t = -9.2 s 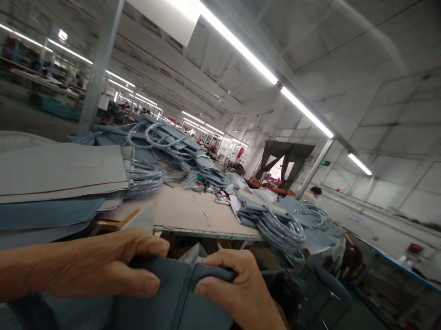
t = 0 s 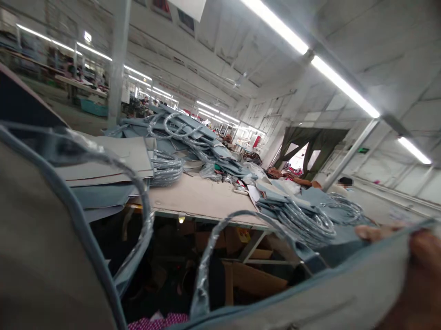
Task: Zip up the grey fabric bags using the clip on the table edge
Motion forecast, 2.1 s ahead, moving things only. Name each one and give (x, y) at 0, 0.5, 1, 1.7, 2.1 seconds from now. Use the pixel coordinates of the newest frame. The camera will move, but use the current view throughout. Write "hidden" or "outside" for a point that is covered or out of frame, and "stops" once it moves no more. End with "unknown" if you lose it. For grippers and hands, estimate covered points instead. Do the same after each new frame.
grey fabric bag with blue trim: hidden (157, 265) (170, 251) (171, 237) (172, 238)

